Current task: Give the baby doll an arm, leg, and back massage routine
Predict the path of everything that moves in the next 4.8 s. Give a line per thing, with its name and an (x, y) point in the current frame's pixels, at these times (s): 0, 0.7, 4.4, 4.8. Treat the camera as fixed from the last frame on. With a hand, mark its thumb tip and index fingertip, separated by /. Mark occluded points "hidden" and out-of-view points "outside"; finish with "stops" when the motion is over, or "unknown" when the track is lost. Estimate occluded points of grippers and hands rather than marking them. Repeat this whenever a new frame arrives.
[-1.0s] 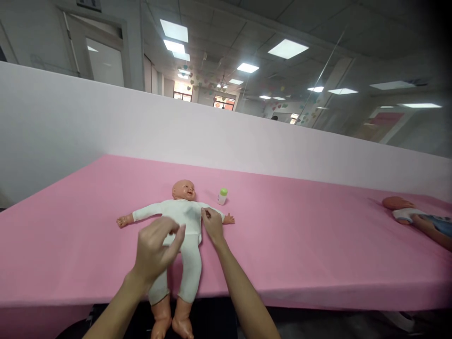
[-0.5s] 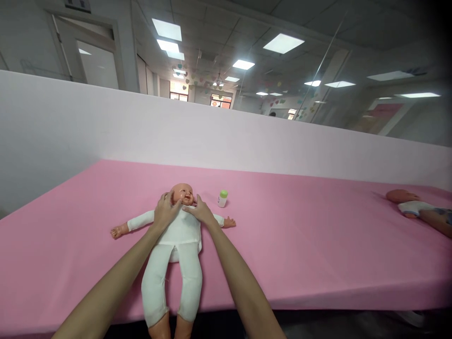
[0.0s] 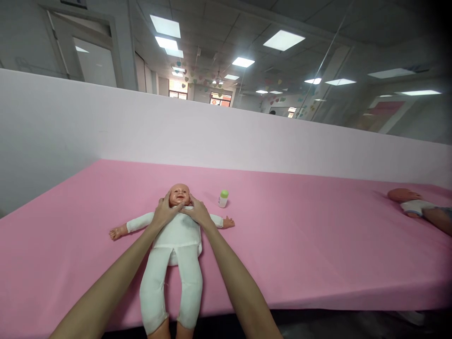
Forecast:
left hand: (183, 202)/(170, 191) (213, 188)/(213, 190) (139, 267)/(168, 240) (176, 194)/(176, 190)
right hand: (181, 209)/(185, 196) (227, 201)/(227, 193) unknown

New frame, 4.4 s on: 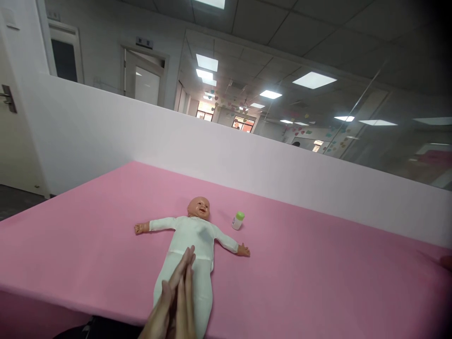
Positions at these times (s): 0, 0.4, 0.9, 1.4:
left hand: (161, 270)/(187, 251) (199, 206)/(198, 203) (199, 200)/(197, 201) (198, 201)/(196, 202)

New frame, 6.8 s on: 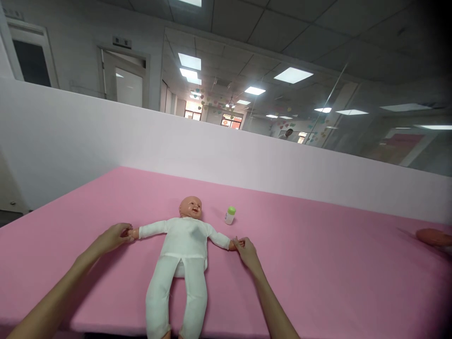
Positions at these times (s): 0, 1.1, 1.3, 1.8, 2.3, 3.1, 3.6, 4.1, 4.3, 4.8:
left hand: (134, 236)/(128, 236) (171, 224)/(170, 221) (139, 214)/(136, 213) (168, 220)/(165, 217) (168, 222)/(166, 220) (178, 224)/(177, 223) (162, 216)/(159, 215) (144, 208)/(141, 211) (170, 215)/(166, 214) (170, 221)/(167, 221)
right hand: (235, 238)/(238, 245) (210, 229)/(211, 228) (233, 224)/(235, 232) (212, 227)/(216, 228) (213, 229)/(216, 231) (200, 238)/(200, 239) (222, 225)/(226, 228) (229, 224)/(232, 231) (205, 232)/(208, 231) (213, 231)/(217, 231)

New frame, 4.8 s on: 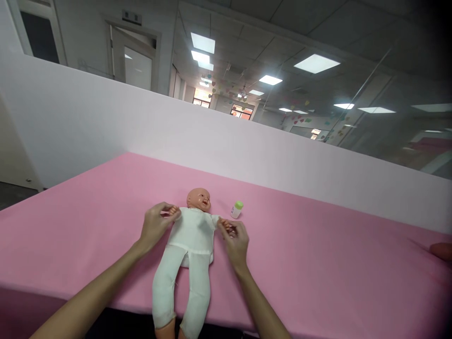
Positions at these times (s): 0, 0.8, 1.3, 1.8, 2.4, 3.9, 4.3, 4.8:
left hand: (178, 211)/(175, 210) (186, 213)/(184, 213) (167, 204)/(163, 203) (156, 198)/(152, 199) (184, 216)/(182, 216) (150, 205)/(146, 207) (160, 200)/(155, 201) (188, 230)/(189, 231)
right hand: (221, 224)/(224, 224) (210, 232)/(211, 232) (235, 222)/(238, 226) (242, 219)/(242, 224) (216, 227)/(221, 230) (242, 223)/(243, 230) (239, 219)/(238, 226) (200, 247)/(194, 245)

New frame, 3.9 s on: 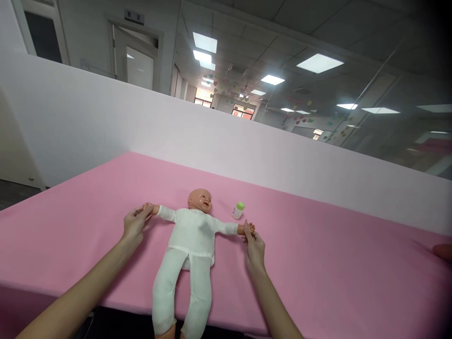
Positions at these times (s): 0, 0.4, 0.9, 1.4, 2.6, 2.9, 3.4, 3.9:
left hand: (152, 205)/(148, 207) (162, 201)/(158, 202) (190, 231)/(191, 232) (155, 206)/(152, 207) (188, 236)/(189, 236) (158, 206)/(154, 206) (162, 206)/(158, 205) (180, 225)/(180, 223)
right hand: (245, 225)/(246, 232) (242, 221)/(241, 227) (203, 248)/(197, 246) (249, 224)/(249, 229) (208, 250)/(202, 248) (244, 227)/(247, 228) (241, 224)/(245, 224) (215, 241)/(214, 238)

